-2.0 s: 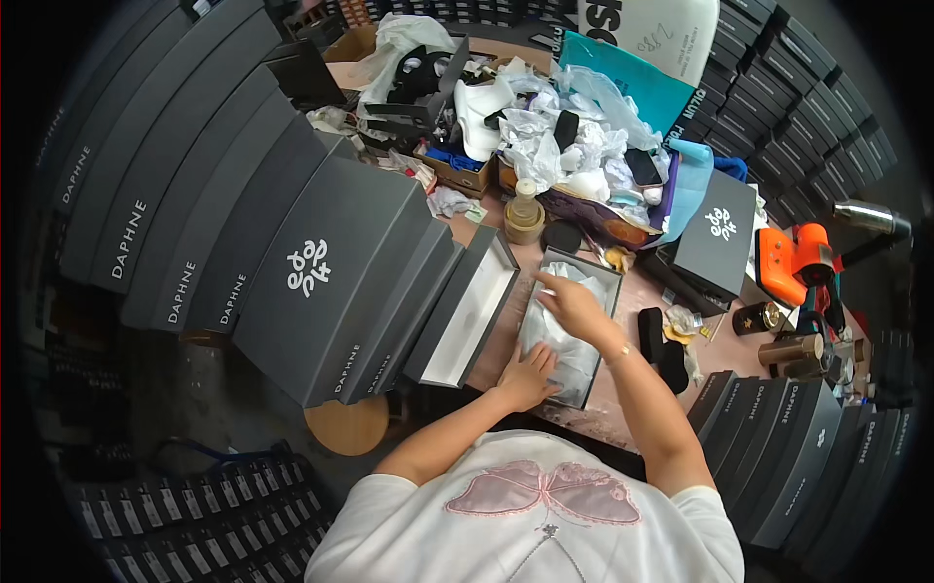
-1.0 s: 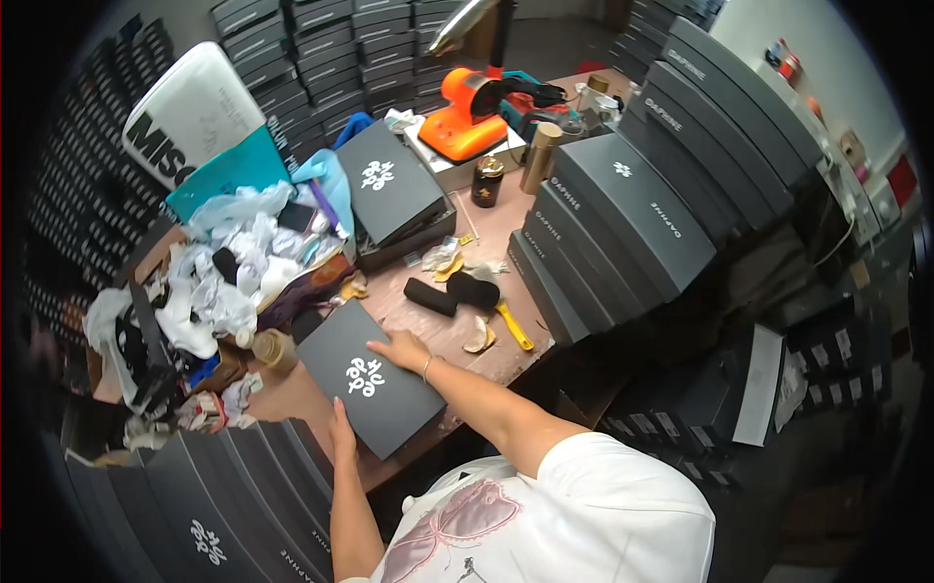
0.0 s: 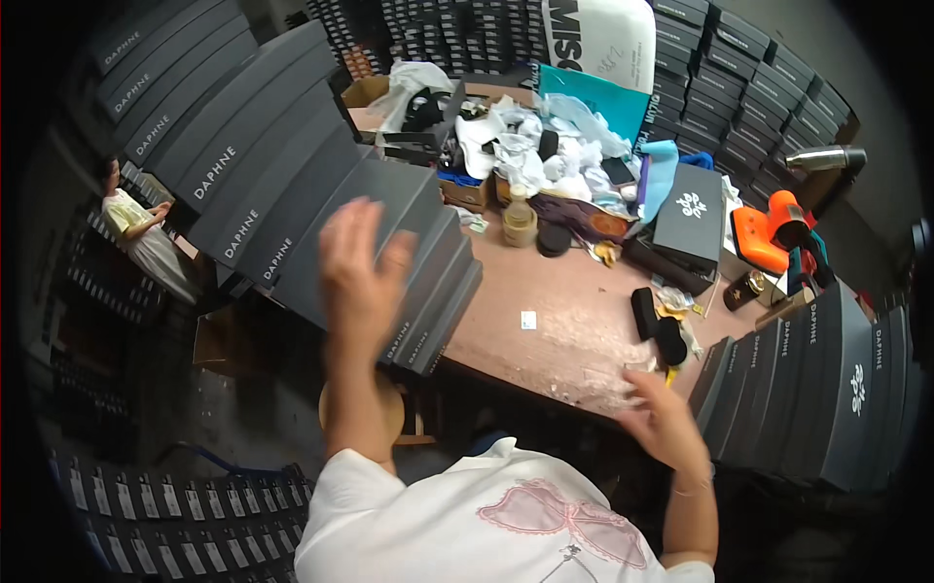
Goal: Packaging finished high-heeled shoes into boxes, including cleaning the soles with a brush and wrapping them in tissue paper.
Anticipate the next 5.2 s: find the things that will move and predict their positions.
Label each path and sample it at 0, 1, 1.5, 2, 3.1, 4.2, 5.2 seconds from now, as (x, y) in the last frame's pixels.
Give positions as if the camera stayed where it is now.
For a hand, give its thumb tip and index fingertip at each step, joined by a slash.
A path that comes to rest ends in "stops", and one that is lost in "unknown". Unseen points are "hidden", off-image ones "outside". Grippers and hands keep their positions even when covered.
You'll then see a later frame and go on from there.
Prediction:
dark gray shoebox lid with white logo: (382, 219) (575, 313) (494, 293) stops
dark gray shoebox base: hidden (539, 368) (573, 310) stops
teal high-heeled shoe: hidden hidden hidden (566, 324) (537, 322) (529, 320) (531, 315)
translucent tissue paper sheet: hidden hidden (608, 269) (623, 228) stops
white paper stuffing wad: hidden hidden hidden (578, 323) (559, 306) (574, 320) (529, 317)
left hand: (402, 234)/(374, 204) (523, 309)/(525, 310) (449, 294)/(436, 284) (531, 338)/(529, 305) (526, 288)/(554, 323) (526, 311)/(537, 323) (514, 307)/(533, 325)
right hand: (616, 418)/(626, 373) (599, 326)/(583, 337) (570, 364)/(583, 321) (580, 357)/(573, 352) (561, 316)/(564, 293) (586, 302)/(591, 291) (532, 330)/(539, 319)

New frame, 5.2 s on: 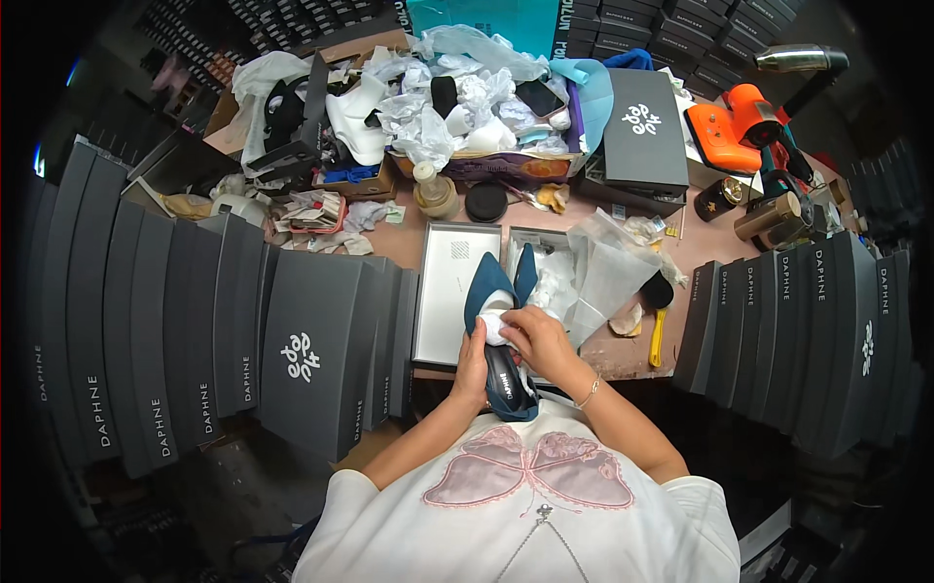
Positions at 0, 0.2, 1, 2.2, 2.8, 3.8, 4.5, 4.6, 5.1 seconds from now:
teal high-heeled shoe: (498, 332) (498, 334) (505, 328) (458, 264) stops
teal high-heeled shoe: (525, 277) (525, 277) (525, 277) (519, 289) (472, 330) (494, 332) (510, 346) (508, 346) (478, 335)
white paper stuffing wad: (495, 324) (496, 313) (504, 305) hidden hidden hidden hidden hidden hidden
white paper stuffing wad: hidden hidden hidden (552, 365) (552, 365) (552, 365) (552, 365) (552, 365) (550, 341)
white toe insert: hidden hidden hidden hidden hidden (522, 329) (500, 311) (495, 320) (470, 309)
left hand: (474, 317)/(502, 324) (479, 320)/(501, 322) (477, 315)/(503, 317) (519, 306)/(527, 316) (453, 309)/(498, 324) (492, 312)/(519, 322) (487, 317)/(533, 329) (482, 319)/(523, 333) (470, 311)/(499, 324)
right hand: (503, 338)/(506, 320) (504, 330)/(509, 311) (500, 314)/(505, 293) (522, 375)/(529, 362) (525, 311)/(521, 305) (543, 345)/(537, 320) (504, 304)/(507, 287) (501, 311)/(504, 298) (542, 356)/(537, 351)

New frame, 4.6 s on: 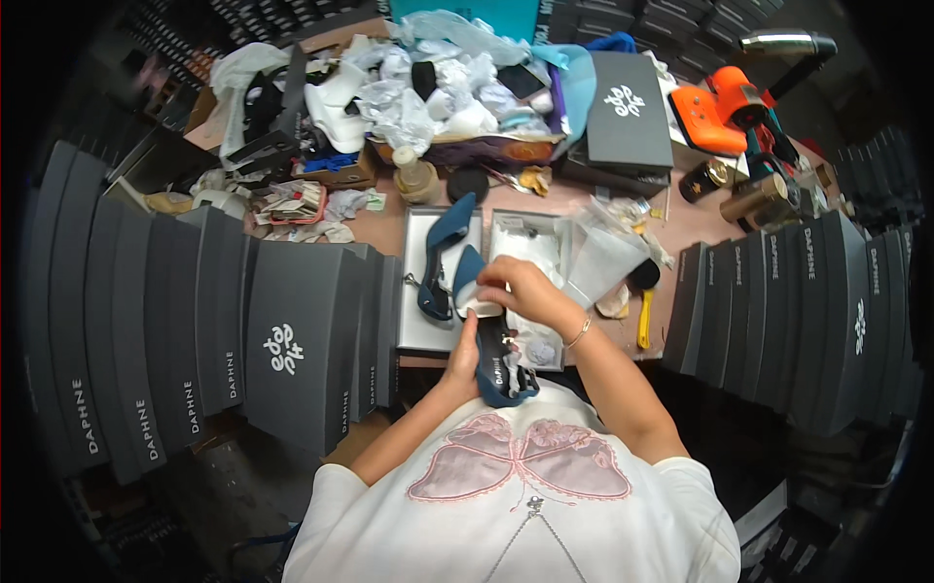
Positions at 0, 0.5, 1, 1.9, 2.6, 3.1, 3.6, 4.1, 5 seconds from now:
teal high-heeled shoe: (441, 258) (441, 258) (441, 258) (441, 258) (441, 258) (441, 258) (438, 252) (513, 310) (487, 356)
teal high-heeled shoe: (492, 329) (465, 322) (449, 330) (485, 321) (498, 317) (503, 308) (556, 296) (541, 336) (541, 336)
yellow-handled brush: (645, 318) (645, 318) (645, 318) (645, 318) (645, 318) (645, 318) (645, 318) (645, 315) (528, 315)
white paper stuffing wad: (540, 350) (536, 325) (532, 304) (481, 305) (499, 272) (513, 276) hidden hidden hidden
white toe insert: (479, 305) (452, 295) (433, 305) hidden hidden hidden hidden hidden hidden
left hand: (466, 305)/(508, 317) (453, 297)/(483, 310) (441, 305)/(464, 314) (461, 301)/(491, 299) (480, 270)/(482, 255) (486, 259)/(497, 262) (427, 255)/(417, 246) (497, 317)/(522, 308) (463, 300)/(524, 338)
right hand: (484, 295)/(486, 282) (528, 340)/(523, 335) (529, 314)/(529, 304) (483, 324)/(490, 303) (496, 291)/(507, 234) (502, 323)/(515, 297) (541, 333)/(525, 303) (640, 298)/(653, 290) (597, 281)/(583, 248)

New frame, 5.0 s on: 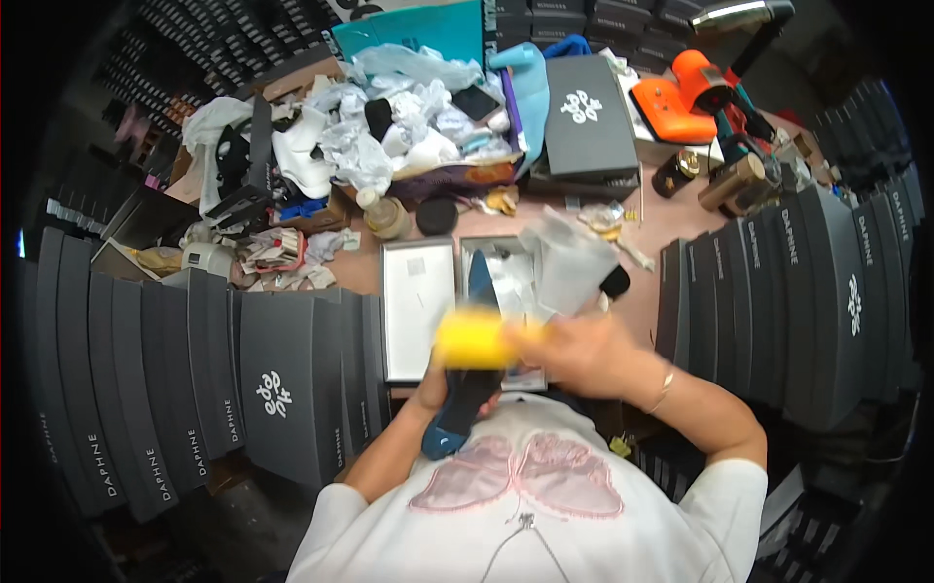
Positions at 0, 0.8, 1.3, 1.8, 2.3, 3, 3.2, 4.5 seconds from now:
teal high-heeled shoe: (466, 382) (420, 295) stops
teal high-heeled shoe: (482, 284) (472, 307) (491, 338) (484, 341) (471, 358) (469, 337) (446, 332) (455, 338)
yellow-handled brush: (496, 340) (533, 325) (555, 263) (552, 274) (527, 314) (644, 275) stops
black rounded sponge pad: (614, 281) (614, 281) (614, 281) (614, 281) (614, 281) (617, 231) (617, 219) (463, 373)
left hand: (434, 331)/(501, 360) (464, 301)/(487, 295) (514, 373)/(515, 361) (490, 370)/(491, 362) (486, 386)/(485, 373) (479, 348)/(488, 347) (462, 339)/(471, 336) (417, 328)/(481, 326)
right hand: (567, 296)/(546, 266) (517, 345)/(511, 338) (565, 330)/(548, 292) (570, 322)/(560, 287) (561, 342)/(553, 301) (602, 272)/(608, 249) (609, 225)/(612, 205) (482, 388)/(476, 382)

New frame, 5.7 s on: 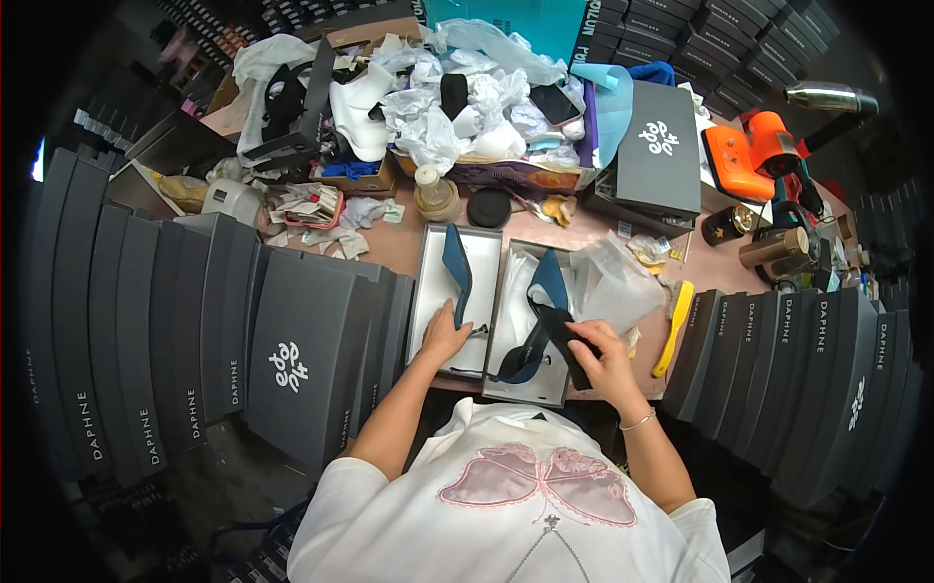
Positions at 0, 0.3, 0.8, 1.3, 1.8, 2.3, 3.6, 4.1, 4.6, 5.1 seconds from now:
teal high-heeled shoe: (458, 284) (454, 286) (475, 324) (488, 334) (452, 322) (536, 323) (435, 278) (550, 302) (652, 346) (556, 338)
teal high-heeled shoe: (537, 318) (537, 318) (537, 318) (537, 318) (537, 318) (537, 318) (537, 318) (539, 309) (541, 301) (505, 315)
black rounded sponge pad: (566, 344) (499, 209) (469, 337) (490, 359) (573, 363) (541, 378) (624, 334) (631, 352) stops
white tissue shoe bag: hidden hidden hidden hidden hidden hidden hidden hidden (554, 327) (538, 299)
left hand: (466, 317)/(448, 300) (469, 315)/(467, 302) (492, 374)/(489, 361) (464, 320)/(508, 330) (443, 304)/(471, 317) (496, 324)/(513, 309) (443, 311)/(462, 307) (506, 365)/(518, 352) (543, 337)/(536, 312) (510, 324)/(510, 306)
right hand: (575, 342)/(571, 324) (515, 228)/(512, 209) (501, 320)/(479, 312) (512, 371)/(500, 352) (582, 384)/(573, 370) (527, 327)/(528, 310) (612, 362)/(614, 340) (506, 393)/(520, 341) (636, 413)/(634, 368) (576, 425)/(573, 347)

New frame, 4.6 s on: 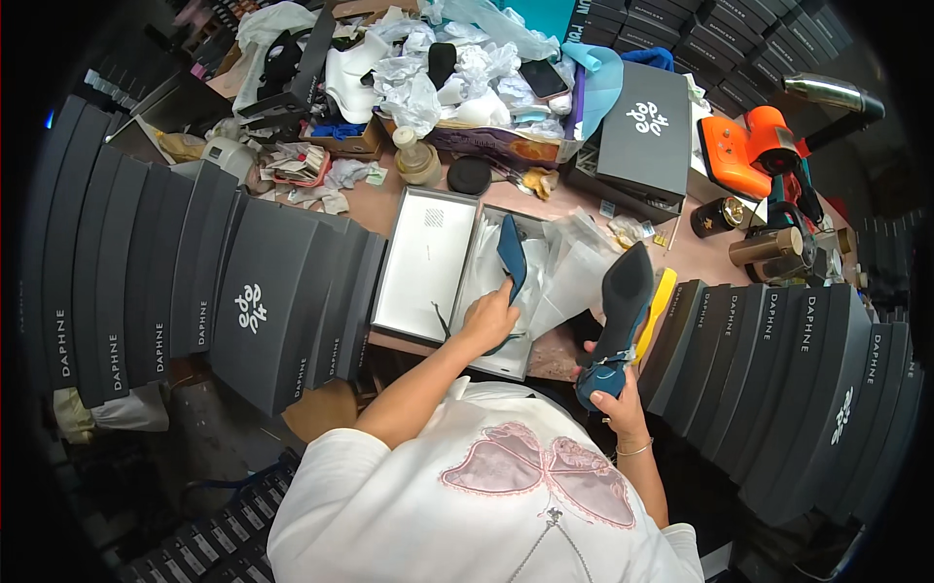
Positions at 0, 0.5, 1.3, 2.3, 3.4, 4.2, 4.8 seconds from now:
teal high-heeled shoe: (617, 324) (510, 300) (639, 319) (482, 379) hidden (631, 321) hidden
teal high-heeled shoe: (509, 270) (470, 278) (417, 269) stops
white tissue shoe bag: (522, 299) (504, 266) (452, 177) (454, 337) (553, 422) (625, 311) (625, 311)
left hand: (509, 308)/(505, 282) (473, 288)/(476, 271) (470, 206)/(472, 194) (419, 299)/(424, 286) (528, 473)/(558, 479) (457, 315)/(463, 304) (492, 287)/(499, 278)
right hand: (594, 393)/(599, 347) (525, 395)/(531, 315) (611, 377)/(638, 326) (524, 407)/(486, 393) (537, 427)/(529, 396) (532, 277)/(534, 266) (499, 340)/(500, 330)

